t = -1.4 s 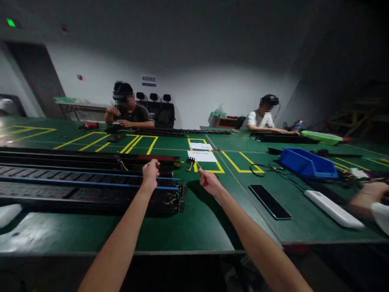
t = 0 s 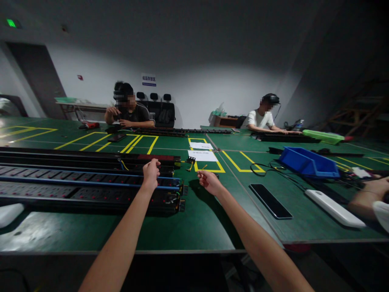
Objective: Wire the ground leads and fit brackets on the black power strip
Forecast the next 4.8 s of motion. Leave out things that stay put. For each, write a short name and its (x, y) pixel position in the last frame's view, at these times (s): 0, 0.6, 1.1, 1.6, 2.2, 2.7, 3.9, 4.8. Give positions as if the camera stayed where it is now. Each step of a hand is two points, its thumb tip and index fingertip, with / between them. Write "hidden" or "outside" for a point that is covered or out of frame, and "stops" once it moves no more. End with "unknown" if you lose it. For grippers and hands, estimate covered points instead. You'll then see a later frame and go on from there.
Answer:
short yellow-green ground wire: (204, 168) (203, 168) (203, 167) (203, 168) (202, 168) (201, 169) (173, 167) (174, 169)
left hand: (158, 159)/(157, 163) (158, 160)/(157, 163) (158, 159)/(157, 164) (158, 160)/(157, 164) (158, 159)/(157, 163) (159, 155)/(160, 161) (171, 168)/(174, 168) (170, 169)/(174, 169)
right hand: (199, 172)/(199, 172) (198, 172)/(199, 172) (198, 172)/(199, 172) (198, 173)/(199, 173) (197, 173)/(198, 173) (197, 172)/(198, 173) (176, 170)/(178, 176) (175, 169)/(178, 175)

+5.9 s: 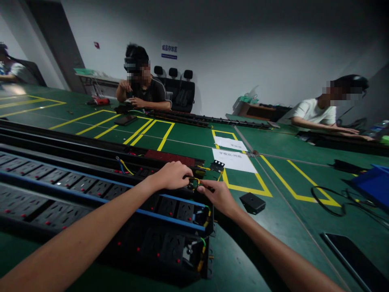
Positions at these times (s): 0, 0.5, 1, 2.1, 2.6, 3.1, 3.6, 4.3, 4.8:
short yellow-green ground wire: (194, 181) (195, 180) (195, 180) (197, 180) (200, 177) (202, 175) (203, 175) (202, 177) (193, 175)
left hand: (187, 178)/(193, 178) (187, 179)/(192, 179) (187, 179)/(192, 178) (196, 185)/(200, 184) (199, 186)/(198, 185) (203, 179)/(198, 178) (193, 181)/(191, 181) (198, 184)/(195, 185) (192, 165)/(188, 165)
right hand: (198, 187)/(195, 187) (197, 186)/(195, 189) (194, 184)/(195, 188) (196, 183)/(198, 191) (200, 184)/(198, 186) (205, 177)/(201, 177) (208, 172)/(204, 177) (206, 174)/(203, 178) (197, 179)/(195, 174)

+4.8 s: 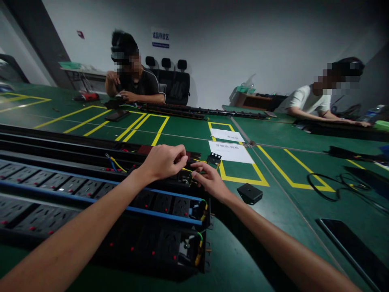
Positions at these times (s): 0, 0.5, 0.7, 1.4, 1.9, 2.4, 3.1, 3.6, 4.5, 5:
left hand: (186, 159)/(183, 160) (183, 172)/(184, 173) (184, 174)/(185, 173) (183, 174)/(187, 172) stops
right hand: (192, 174)/(191, 168) (191, 177)/(194, 177) (191, 177)/(195, 178) (192, 177)/(197, 180) (192, 175)/(194, 178) stops

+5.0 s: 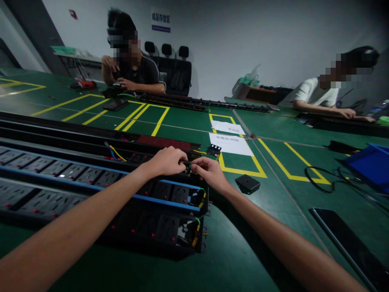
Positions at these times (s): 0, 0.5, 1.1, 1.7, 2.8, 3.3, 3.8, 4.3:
left hand: (181, 164)/(187, 164) (182, 164)/(187, 164) (182, 164)/(186, 164) (183, 163)/(187, 162) (184, 163)/(187, 163) (187, 164)/(186, 163) stops

